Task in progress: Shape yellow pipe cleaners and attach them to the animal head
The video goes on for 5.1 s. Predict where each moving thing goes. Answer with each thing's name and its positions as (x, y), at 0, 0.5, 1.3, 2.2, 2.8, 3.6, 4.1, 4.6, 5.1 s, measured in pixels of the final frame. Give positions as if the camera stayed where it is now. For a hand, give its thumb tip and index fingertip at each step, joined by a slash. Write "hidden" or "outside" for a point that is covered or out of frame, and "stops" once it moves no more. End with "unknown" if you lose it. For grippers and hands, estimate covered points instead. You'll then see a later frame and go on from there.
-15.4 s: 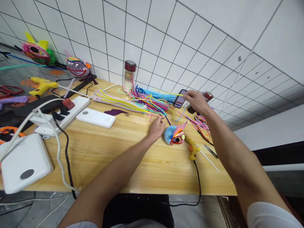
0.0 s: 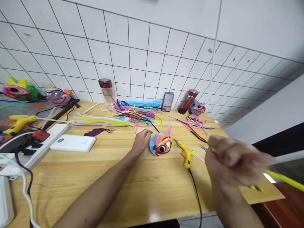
yellow pipe cleaner: (278, 176) (246, 151) (250, 160) (241, 159) (243, 187) (244, 198) (250, 203) (246, 201) (247, 194)
left hand: (149, 134)/(153, 134) (149, 133)/(152, 133) (194, 169)/(202, 169) (189, 165)/(187, 160) (190, 168)/(189, 168) (190, 170)/(192, 172) (189, 168)/(190, 173) (195, 174)/(195, 174) (198, 175)/(197, 181)
right hand: (254, 148)/(229, 165) (202, 127)/(196, 139) (202, 129)/(194, 140) (200, 148)/(187, 153) (194, 167)/(192, 165) (202, 167)/(198, 167) (206, 169)/(202, 174) (203, 169)/(199, 173) (212, 170)/(203, 176)

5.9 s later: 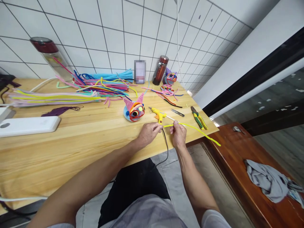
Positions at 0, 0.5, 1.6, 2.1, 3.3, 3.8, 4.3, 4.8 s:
yellow pipe cleaner: (194, 128) (194, 126) (194, 124) (193, 124) (182, 112) (180, 111) (182, 111) (187, 109)
left hand: (161, 126)/(160, 133) (163, 130)/(164, 134) (165, 131)/(163, 136) (166, 128)/(165, 131) (166, 129)/(163, 135) (166, 129)/(167, 132) (167, 129)/(163, 136) (169, 133)/(165, 134)
right hand: (175, 119)/(171, 128) (170, 120)/(168, 130) (174, 119)/(174, 132) (175, 118)/(174, 131) (169, 115)/(172, 127) (165, 117)/(170, 128) (172, 113)/(176, 124) (176, 111)/(180, 122)

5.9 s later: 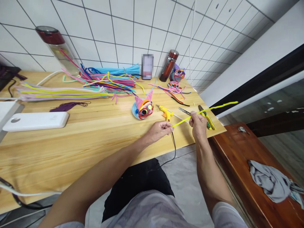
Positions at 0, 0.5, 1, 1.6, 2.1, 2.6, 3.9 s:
yellow pipe cleaner: (204, 110) (206, 116) (211, 119) (203, 125) (202, 127) (201, 125) (193, 134)
left hand: (177, 129)/(173, 130) (176, 128)/(172, 129) (174, 126)/(173, 128) stops
right hand: (191, 109)/(192, 122) (176, 121)/(178, 129) (178, 120)/(181, 129) (176, 120)/(178, 131) (176, 121)/(178, 132) (178, 123)/(181, 131) (176, 126)/(175, 128)

